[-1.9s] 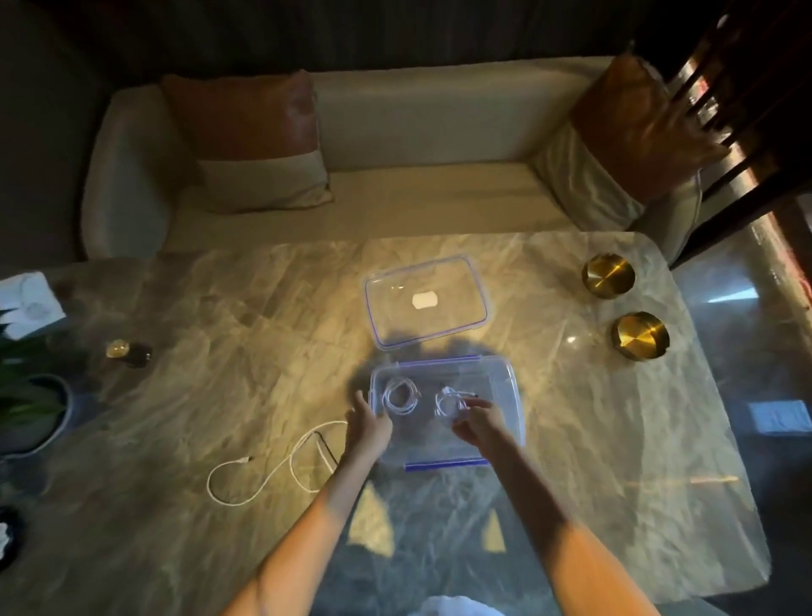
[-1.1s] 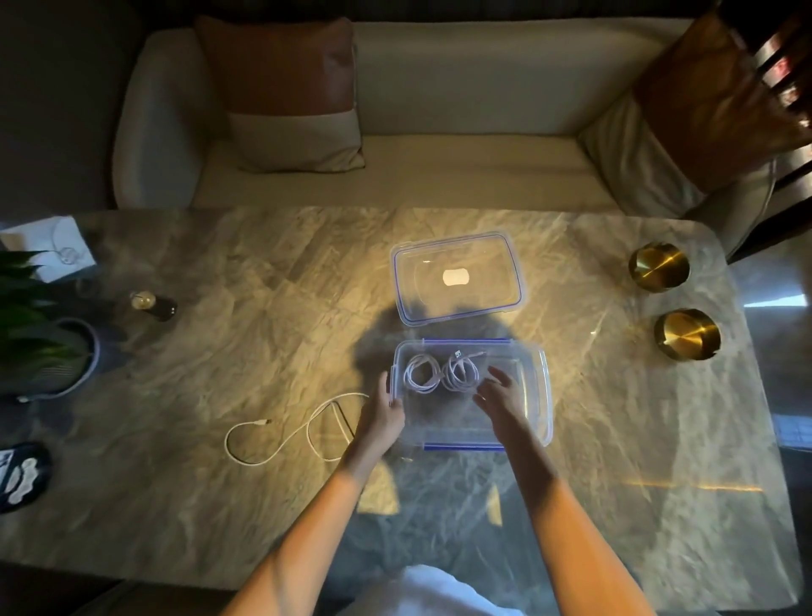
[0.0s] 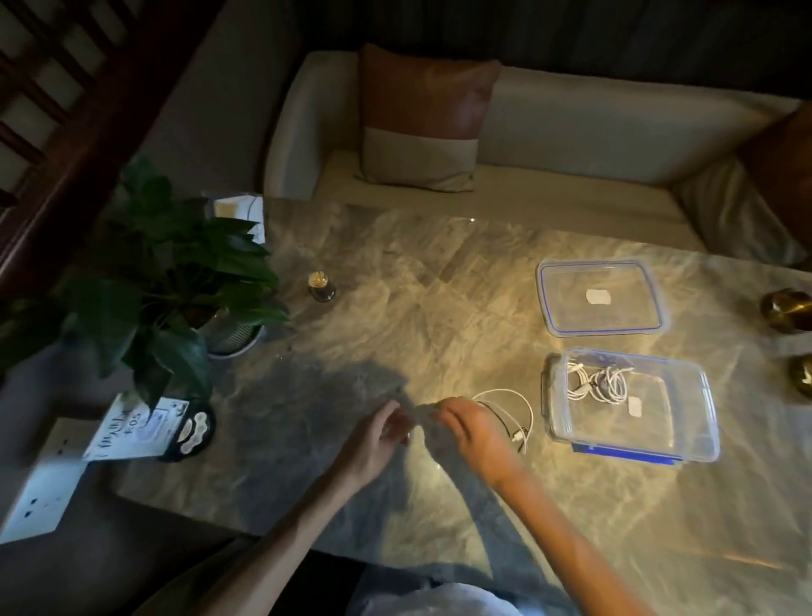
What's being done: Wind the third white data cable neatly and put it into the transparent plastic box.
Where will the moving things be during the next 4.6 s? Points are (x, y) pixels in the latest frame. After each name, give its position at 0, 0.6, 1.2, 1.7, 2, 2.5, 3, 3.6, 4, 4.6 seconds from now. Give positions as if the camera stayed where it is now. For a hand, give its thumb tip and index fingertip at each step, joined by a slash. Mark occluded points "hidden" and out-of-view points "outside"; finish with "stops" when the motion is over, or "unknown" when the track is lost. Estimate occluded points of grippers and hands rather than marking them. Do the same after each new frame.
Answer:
white data cable: (495, 413) (588, 306) outside outside outside outside outside outside outside outside
left hand: (413, 424)/(412, 429) (650, 271)/(674, 222) unknown
right hand: (440, 412)/(430, 416) (600, 290)/(581, 326) unknown

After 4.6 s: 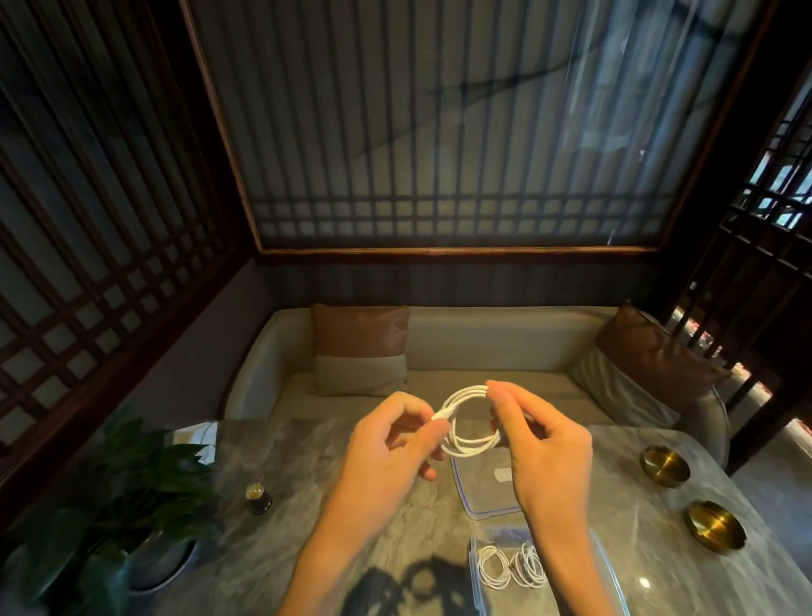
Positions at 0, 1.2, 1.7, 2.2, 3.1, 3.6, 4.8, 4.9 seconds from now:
white data cable: (469, 420) (415, 439) (426, 449) (432, 457) (427, 460) (391, 442) (409, 461) (407, 458)
left hand: (442, 425)/(440, 428) (401, 421)/(413, 471) (447, 462)/(435, 411) (433, 463)/(417, 367) (408, 445)/(432, 427) (359, 401)/(377, 400) (389, 433)/(407, 451) (381, 432)/(397, 454)
right hand: (497, 392)/(488, 385) (437, 426)/(429, 376) (447, 433)/(448, 453) (446, 439)/(428, 414) (436, 435)/(411, 421) (418, 425)/(398, 409) (443, 445)/(423, 435) (456, 452)/(437, 431)

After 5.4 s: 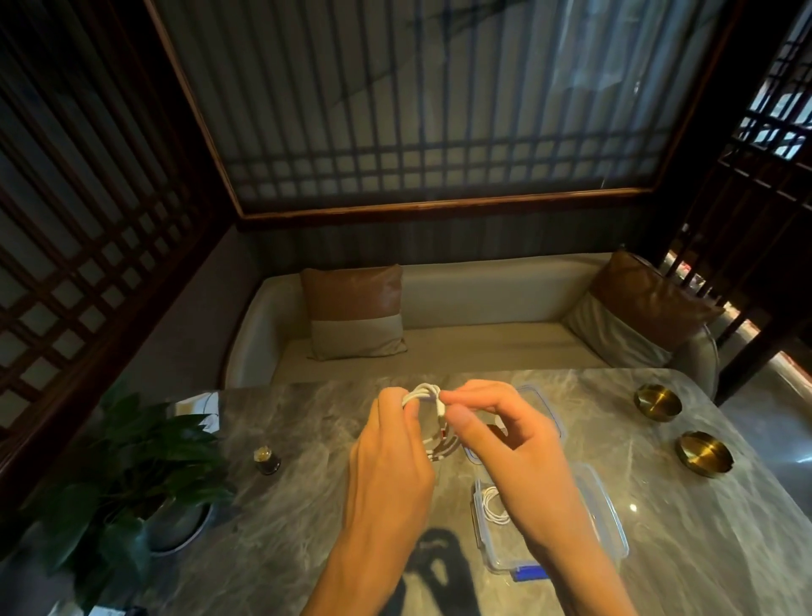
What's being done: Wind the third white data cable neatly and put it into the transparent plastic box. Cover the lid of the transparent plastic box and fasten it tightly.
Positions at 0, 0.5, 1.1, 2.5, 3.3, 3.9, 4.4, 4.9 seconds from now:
white data cable: (430, 418) (439, 424) (434, 438) (567, 500) stops
transparent blue-rimmed lid: (527, 417) (527, 417) (527, 417) (527, 417) (527, 417) (527, 417) (527, 417) (557, 339)
left hand: (417, 409)/(426, 419) (429, 410)/(448, 415) (412, 406)/(436, 425) (521, 493)/(527, 495) (492, 510)/(488, 493) (485, 513)/(488, 492) (459, 455)/(458, 449) (466, 430)/(467, 427)
right hand: (453, 411)/(440, 399) (443, 423)/(439, 393) (439, 454)/(411, 444) (573, 507)/(575, 506) (573, 513)/(566, 516) (548, 524)/(527, 493) (575, 432)/(562, 426) (556, 420)/(551, 421)

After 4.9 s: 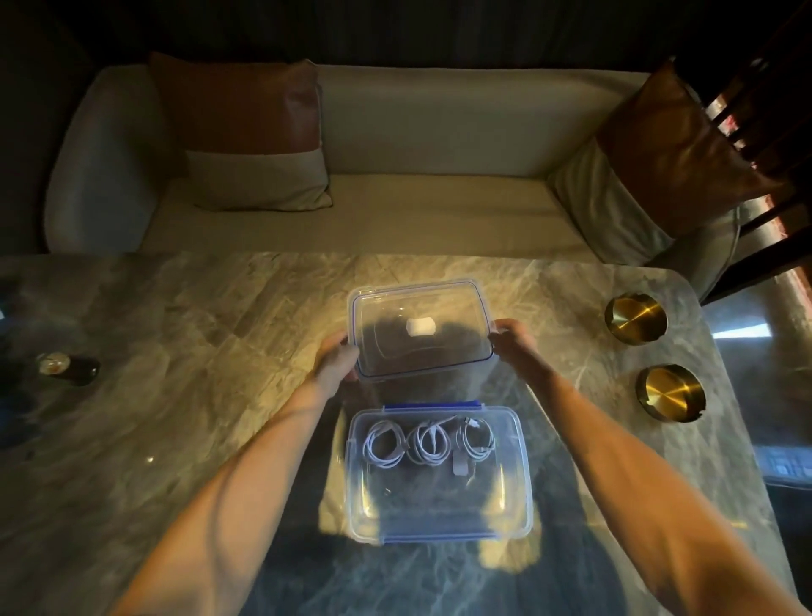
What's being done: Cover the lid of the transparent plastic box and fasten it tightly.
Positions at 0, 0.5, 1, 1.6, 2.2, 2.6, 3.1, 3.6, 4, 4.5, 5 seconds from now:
white data cable: (475, 438) (475, 438) (475, 438) (475, 438) (457, 421) (389, 407) (388, 391) (389, 391) (377, 426) (346, 475) (347, 431)
white data cable: (429, 443) (429, 443) (429, 443) (429, 443) (414, 439) (376, 450) (377, 441) (383, 439) (389, 460) (399, 489) (394, 433)
white data cable: (384, 443) (384, 443) (384, 443) (384, 443) (372, 457) (362, 500) (368, 490) (379, 492) (411, 505) (445, 497) (436, 434)
transparent plastic box with blue latches: (439, 474) (439, 474) (439, 474) (437, 482) (431, 467) (397, 459) (402, 448) (409, 450) (406, 456) (403, 469) (395, 411)
transparent blue-rimmed lid: (421, 326) (439, 345) (434, 472) (438, 479) (428, 460) (398, 455) (401, 443) (406, 443) (404, 449) (401, 465) (394, 406)
left hand: (360, 346)/(364, 339) (344, 327)/(338, 320) (353, 463)/(342, 440) (358, 468)/(343, 447) (351, 475)/(327, 466) (335, 507)/(317, 480) (357, 427)/(341, 426) (356, 429)/(346, 434) (370, 469)/(373, 481) (341, 507)/(321, 460) (382, 484)/(359, 427)
right hand: (489, 340)/(483, 339) (527, 323)/(525, 305) (519, 463)/(521, 423) (521, 469)/(525, 433) (492, 467)/(543, 460) (445, 458)/(446, 431) (444, 439)/(450, 430) (444, 445)/(452, 455) (450, 433)/(448, 402) (468, 498)/(493, 459) (437, 472)/(450, 425)

